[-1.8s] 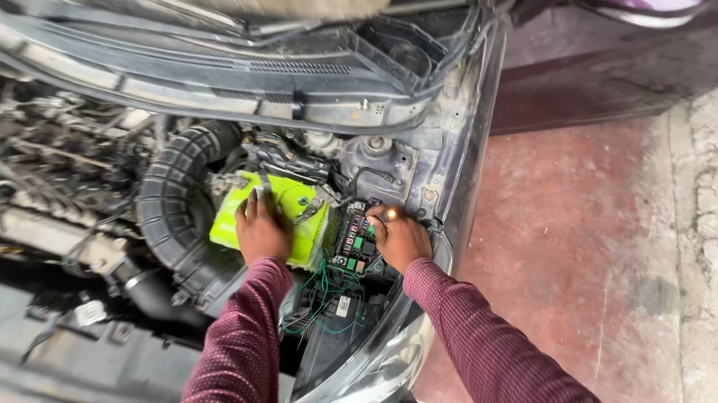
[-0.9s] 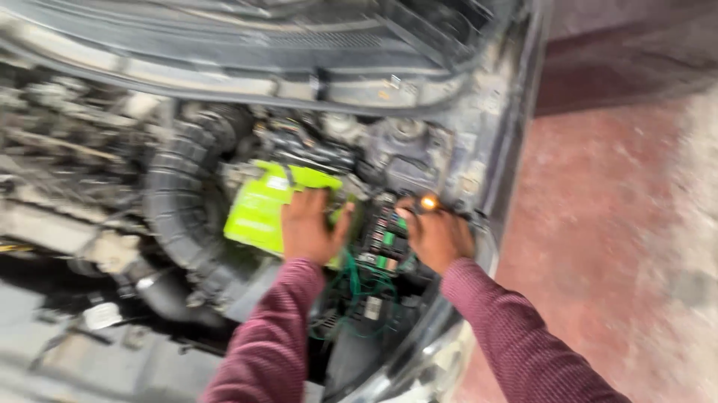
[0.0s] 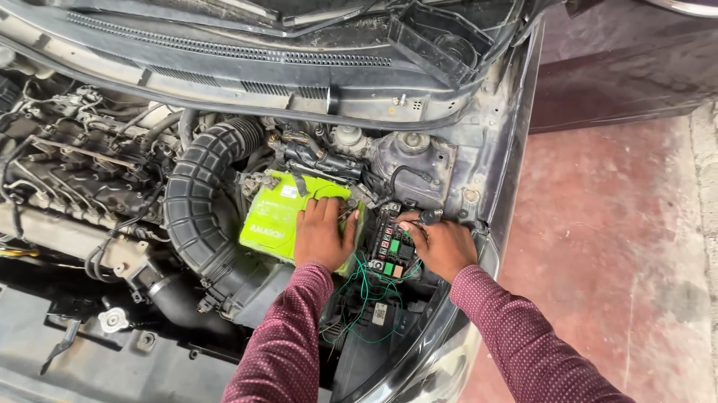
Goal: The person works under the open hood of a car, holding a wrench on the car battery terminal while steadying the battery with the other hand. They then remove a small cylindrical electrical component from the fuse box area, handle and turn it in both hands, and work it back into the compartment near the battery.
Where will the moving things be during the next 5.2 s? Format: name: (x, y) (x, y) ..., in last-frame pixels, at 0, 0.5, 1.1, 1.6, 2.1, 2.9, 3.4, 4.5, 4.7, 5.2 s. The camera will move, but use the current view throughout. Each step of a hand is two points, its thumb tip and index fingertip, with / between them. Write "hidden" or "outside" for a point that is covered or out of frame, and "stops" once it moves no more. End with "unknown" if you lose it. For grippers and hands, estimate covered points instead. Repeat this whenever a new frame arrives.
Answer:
black test light probe: (427, 218) (429, 211) (425, 214) (426, 214) (425, 214) (426, 216) (419, 224) (435, 213) (444, 211) (436, 207)
right hand: (403, 225)/(400, 219) (406, 219)/(403, 217) (404, 219)/(402, 215) (408, 219)/(403, 215) (407, 220)/(404, 217) (402, 223)/(400, 219) (399, 226)/(396, 222) (405, 220)/(406, 223) (408, 211)/(406, 206) (414, 214)/(416, 214)

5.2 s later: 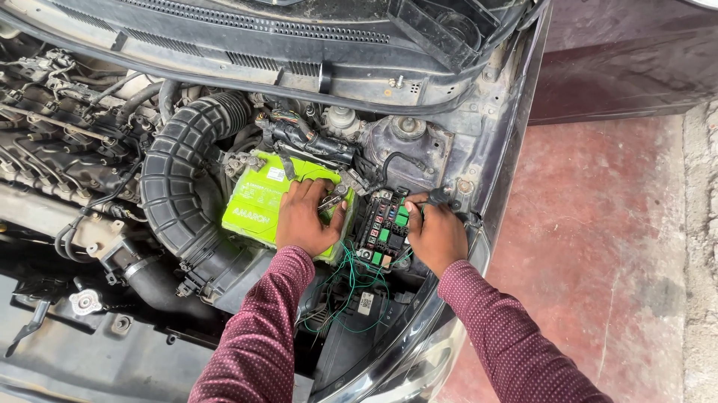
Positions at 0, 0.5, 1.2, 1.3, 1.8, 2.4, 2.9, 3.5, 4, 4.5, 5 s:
black test light probe: (433, 199) (422, 200) (424, 199) (424, 199) (421, 200) (421, 198) (419, 200) stops

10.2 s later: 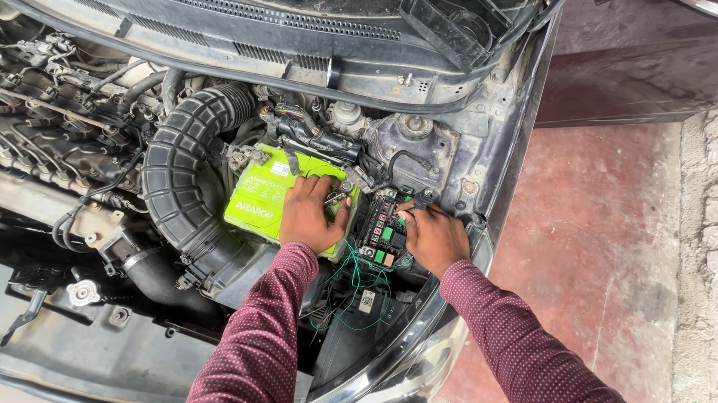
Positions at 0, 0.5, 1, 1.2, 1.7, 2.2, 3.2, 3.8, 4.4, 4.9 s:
black test light probe: (422, 200) (420, 201) (419, 203) (418, 203) (415, 205) (412, 205) (414, 203) (430, 245) (420, 236) (416, 233)
right hand: (405, 214)/(410, 216) (406, 215)/(411, 216) (405, 215)/(406, 212) (404, 214)/(406, 213) (400, 216)/(401, 214) (398, 217)/(399, 217) (402, 216)/(405, 219) (404, 256)/(403, 255) (404, 251)/(401, 247) (401, 246)/(399, 244)

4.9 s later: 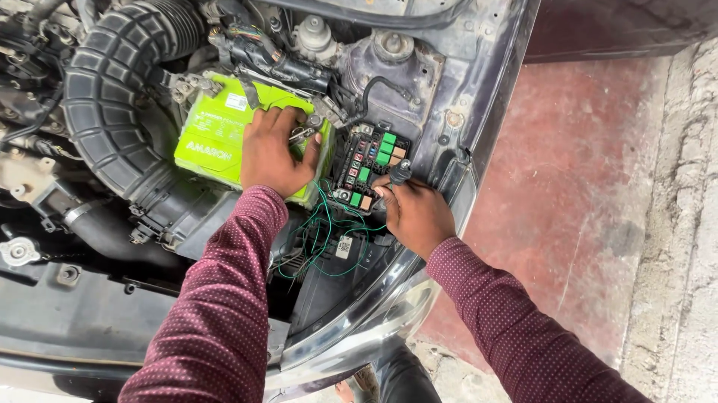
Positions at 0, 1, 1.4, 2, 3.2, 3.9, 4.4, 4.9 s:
black test light probe: (398, 175) (394, 170) (395, 170) (396, 172) (420, 109) (416, 170) (404, 170) (397, 171)
right hand: (382, 189)/(379, 187) (379, 185)/(378, 183) (379, 186)/(378, 184) (378, 186)/(379, 185) (382, 124)/(385, 130) (386, 189)/(392, 192) (382, 190)/(382, 186) (381, 190)/(380, 186)

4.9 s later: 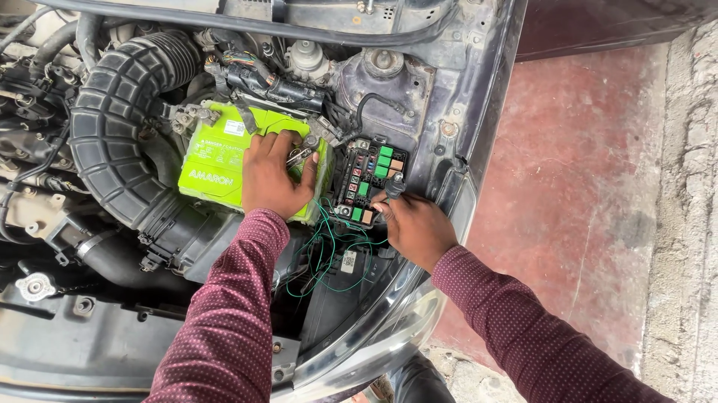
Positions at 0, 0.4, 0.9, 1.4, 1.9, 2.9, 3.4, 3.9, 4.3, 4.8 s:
black test light probe: (394, 186) (396, 183) (393, 184) (396, 181) (419, 184) (426, 180) (423, 184) (426, 189) stops
metal alligator clip: (300, 154) (299, 153) (298, 154) (296, 153) (297, 152) (292, 154) (288, 161) (244, 142) (212, 128) (193, 125)
left hand: (312, 156)/(298, 143) (312, 155)/(297, 143) (310, 155)/(296, 142) (309, 155)/(295, 142) (308, 155)/(293, 142) (306, 158)/(291, 143) (296, 166)/(287, 147) (201, 125)/(177, 150) (206, 123)/(210, 140) (193, 131)/(172, 162)
right hand: (380, 206)/(378, 202) (388, 209)/(385, 202) (387, 208)/(383, 201) (387, 206)/(385, 198) (396, 199)/(390, 190) (392, 191)/(400, 194) (392, 189)/(395, 182) (396, 198)/(400, 193) (394, 203)/(400, 203) (392, 204)/(395, 199)

